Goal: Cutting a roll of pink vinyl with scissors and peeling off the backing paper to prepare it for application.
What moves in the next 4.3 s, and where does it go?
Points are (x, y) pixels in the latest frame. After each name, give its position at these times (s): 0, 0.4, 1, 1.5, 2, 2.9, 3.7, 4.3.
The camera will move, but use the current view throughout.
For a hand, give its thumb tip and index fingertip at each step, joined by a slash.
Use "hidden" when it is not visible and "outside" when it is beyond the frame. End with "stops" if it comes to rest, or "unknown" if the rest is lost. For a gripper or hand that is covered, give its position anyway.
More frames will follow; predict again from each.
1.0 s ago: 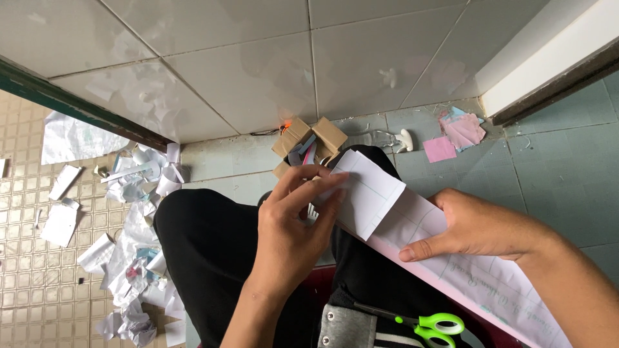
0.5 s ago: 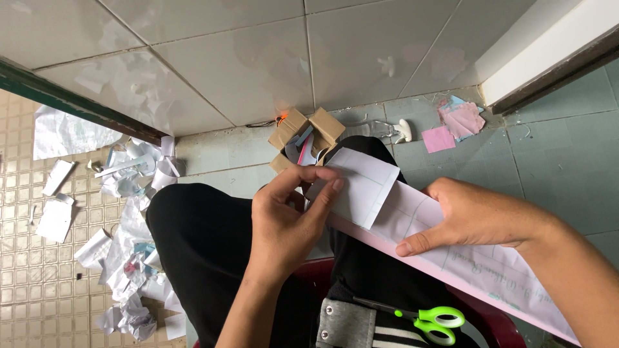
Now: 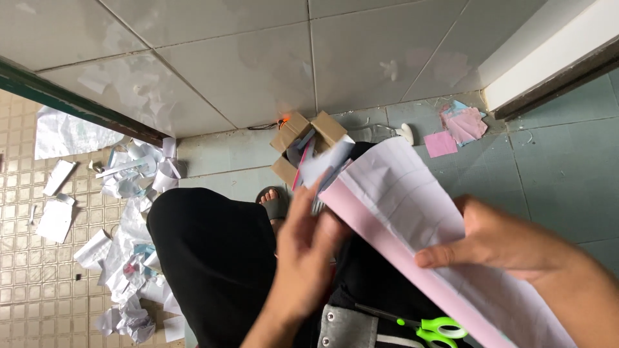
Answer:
pink vinyl roll with white backing: (435, 246) (415, 281) (360, 262) (358, 261) (358, 266) (384, 161) (368, 103) (279, 161)
green-handled scissors: (416, 325) (416, 325) (416, 325) (416, 325) (416, 325) (416, 325) (416, 325) (409, 309)
small square vinyl piece with white backing: (325, 164) (314, 182) (196, 227) (160, 236) (140, 239) hidden hidden hidden
left hand: (337, 214)/(333, 176) (356, 247)/(329, 202) (254, 273)/(236, 248) (210, 272)/(162, 245) (188, 268)/(143, 256) (255, 130)/(256, 127) (370, 153)/(346, 122) (348, 189)/(311, 171)
right hand: (415, 264)/(404, 244) (411, 267)/(413, 260) (314, 204)/(336, 202) (365, 238)/(381, 224) (498, 247)/(565, 200) (510, 214)/(521, 215) (469, 203)/(467, 225) (436, 317)/(432, 305)

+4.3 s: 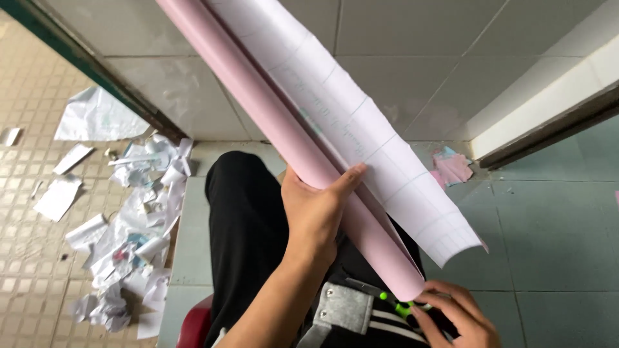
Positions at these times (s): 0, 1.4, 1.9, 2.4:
pink vinyl roll with white backing: (314, 140) (356, 123) (371, 127) (368, 134)
green-handled scissors: (393, 301) (412, 293) (446, 292) (491, 290)
left hand: (362, 165)/(335, 154) (372, 151)/(354, 132) (382, 153)/(336, 95) (381, 158)/(344, 102)
right hand: (416, 309)/(413, 298) (431, 314)/(421, 308) unknown

